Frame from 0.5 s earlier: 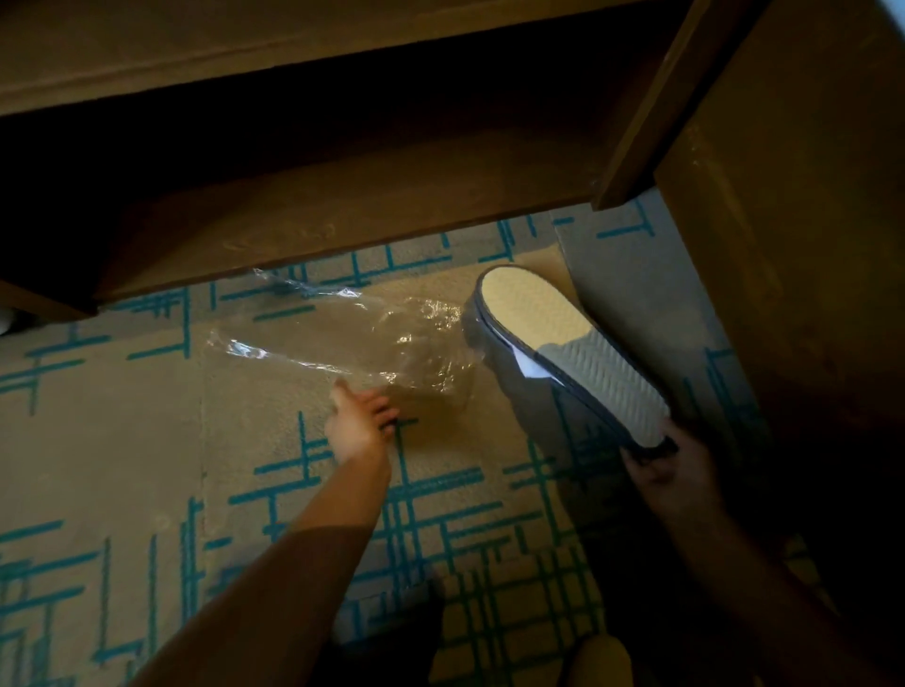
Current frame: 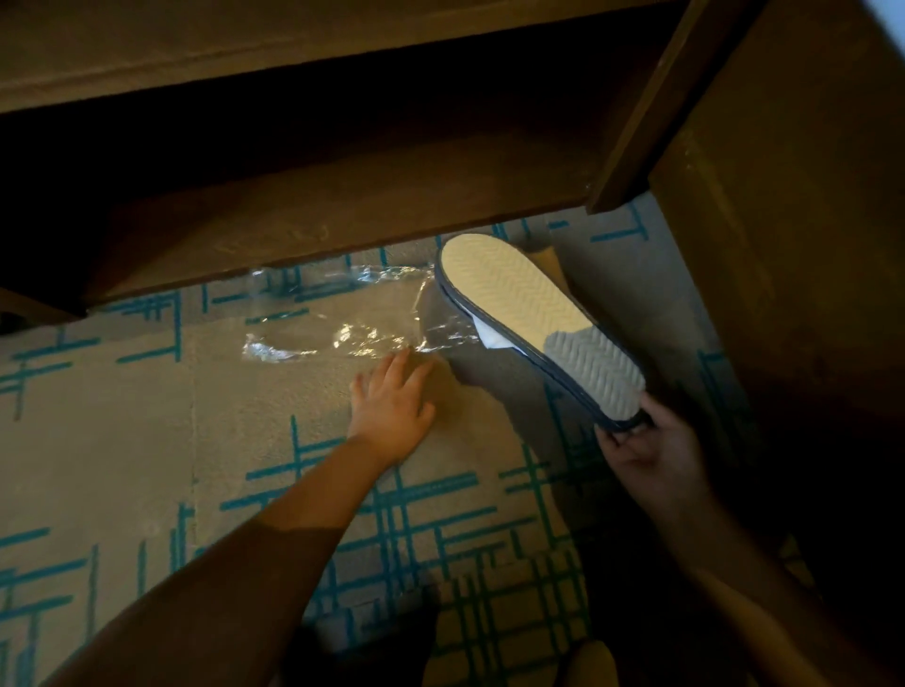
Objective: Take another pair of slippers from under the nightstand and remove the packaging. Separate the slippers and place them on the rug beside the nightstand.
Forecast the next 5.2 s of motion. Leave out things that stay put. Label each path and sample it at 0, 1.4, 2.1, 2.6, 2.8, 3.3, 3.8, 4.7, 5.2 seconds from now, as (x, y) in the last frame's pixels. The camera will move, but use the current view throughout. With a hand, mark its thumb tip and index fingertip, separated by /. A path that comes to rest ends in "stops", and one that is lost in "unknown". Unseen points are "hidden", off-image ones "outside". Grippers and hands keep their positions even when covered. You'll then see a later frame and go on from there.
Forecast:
white slipper with grey trim: (540, 329) (449, 362) (508, 345) (505, 367) (452, 447) (441, 520) (446, 541) (485, 503) (538, 477)
white slipper with grey trim: hidden (432, 371) (457, 425) (467, 439) (446, 391) (469, 428) (471, 414) (517, 393) (511, 378)
left hand: (428, 400)/(426, 355) (464, 383)/(479, 385) (475, 462)/(483, 462) (355, 376)/(369, 374) (368, 386)/(356, 335) (379, 509)/(406, 416) (390, 521)/(411, 427) (462, 491)/(475, 414) (450, 529)/(475, 431)
right hand: (627, 396)/(616, 387) (527, 445)/(517, 407) (591, 401)/(590, 385) (611, 396)/(608, 381) (565, 456)/(554, 443) (543, 528)/(532, 536) (555, 507)/(567, 454) (547, 514)/(527, 440) (527, 528)/(542, 439)

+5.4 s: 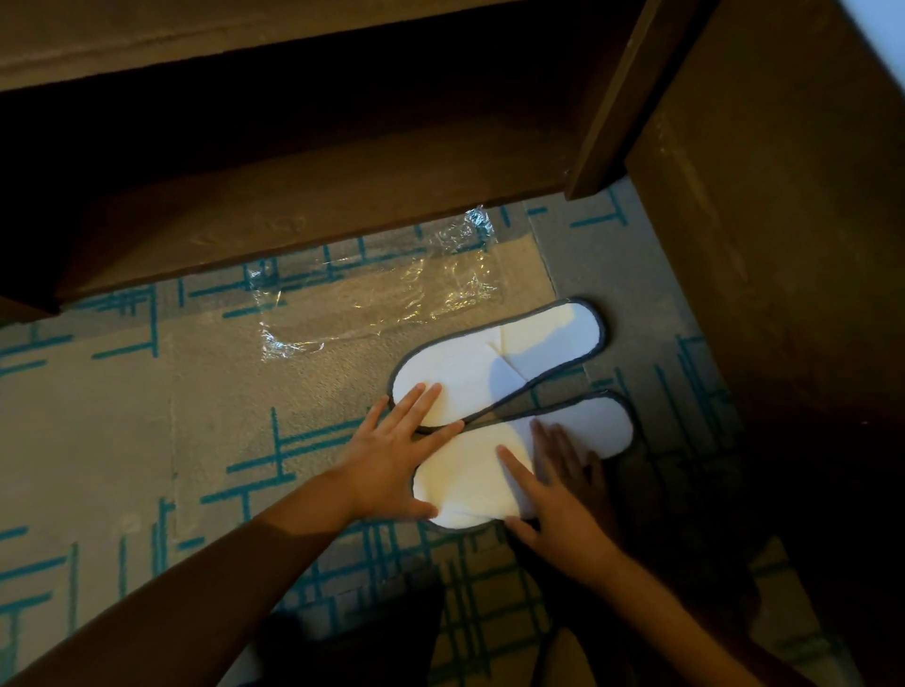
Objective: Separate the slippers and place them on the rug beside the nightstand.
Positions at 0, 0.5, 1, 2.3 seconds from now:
white slipper with grey trim: (520, 460) (554, 431) (573, 414) (585, 406)
white slipper with grey trim: (498, 361) (535, 336) (550, 324) (554, 320)
left hand: (436, 510)/(460, 415) (467, 467)/(498, 382) (494, 444)/(514, 358) (520, 425)/(524, 354)
right hand: (504, 517)/(502, 435) (539, 476)/(544, 406) (561, 454)/(567, 388) (562, 443)/(581, 384)

